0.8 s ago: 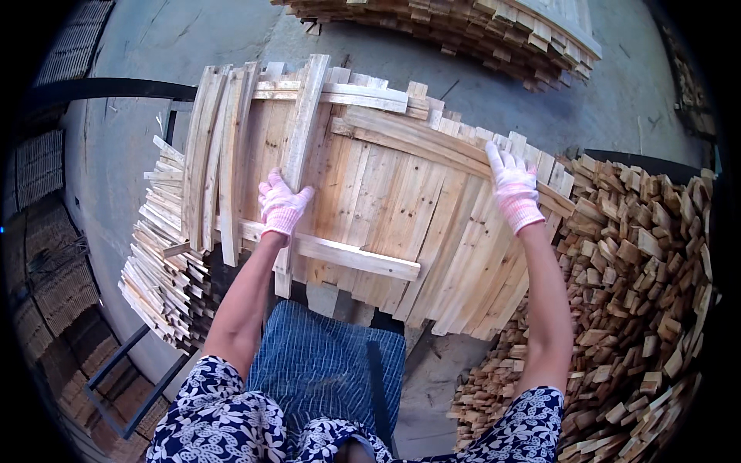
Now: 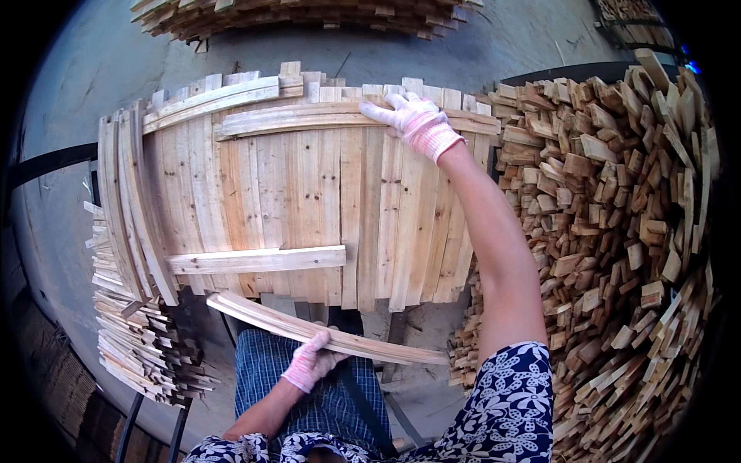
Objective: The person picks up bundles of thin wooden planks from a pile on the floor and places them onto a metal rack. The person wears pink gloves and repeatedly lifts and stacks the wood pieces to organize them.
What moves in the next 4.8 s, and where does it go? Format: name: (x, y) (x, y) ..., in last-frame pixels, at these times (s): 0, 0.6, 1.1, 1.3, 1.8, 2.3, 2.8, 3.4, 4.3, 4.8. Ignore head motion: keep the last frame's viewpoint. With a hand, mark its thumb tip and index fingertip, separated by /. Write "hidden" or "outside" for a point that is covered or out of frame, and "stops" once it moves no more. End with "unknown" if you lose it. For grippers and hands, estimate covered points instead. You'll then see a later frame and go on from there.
bundle of pale wooden strips: (324, 336) (344, 318) (365, 308) (361, 320) (356, 328) (344, 332) (343, 285) (369, 282) (278, 311) (278, 311)
bundle of tan wooden strips: (361, 115) (384, 105) stops
brownish wooden plank: hidden hidden hidden hidden hidden hidden hidden hidden (154, 292) (132, 303)
left hand: (324, 334)/(327, 327) (349, 319)/(351, 310) (375, 308)/(387, 298) (373, 323)/(384, 314) (367, 332)/(374, 324) (368, 339)/(374, 326) (369, 297)/(369, 286) (287, 294)/(291, 292) (152, 297)/(160, 307) (130, 305)/(127, 301)
right hand: (400, 122)/(366, 106) (467, 160)/(480, 139) (490, 197)/(478, 200) (468, 215)/(480, 204) (480, 244)/(497, 231) (418, 292)/(421, 263) (387, 314)/(375, 278) (428, 284)/(409, 277) (305, 335)/(285, 319) (176, 342)/(164, 327)

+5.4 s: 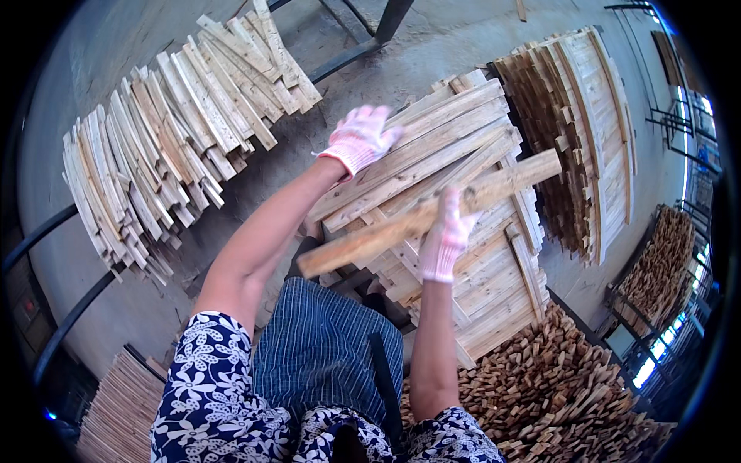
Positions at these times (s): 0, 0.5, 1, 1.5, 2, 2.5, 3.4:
brownish wooden plank: (438, 211) (431, 179) (419, 165) (419, 165) (419, 165) (419, 165) hidden
pale wide wooden plank: (438, 191) (438, 191) (456, 194) (432, 185) (422, 183) (358, 232) hidden
left hand: (406, 132)/(387, 115) (396, 148)/(389, 129) (396, 143)/(388, 124) (415, 129)/(397, 115) (282, 329)/(271, 314) (181, 312)/(177, 306) (108, 208)/(101, 217)
right hand: (445, 188)/(475, 195) (430, 160)/(467, 163) (442, 171)/(474, 167) (431, 168)/(440, 185) (423, 154)/(440, 167) (259, 278)/(253, 258) (115, 195)/(134, 177)

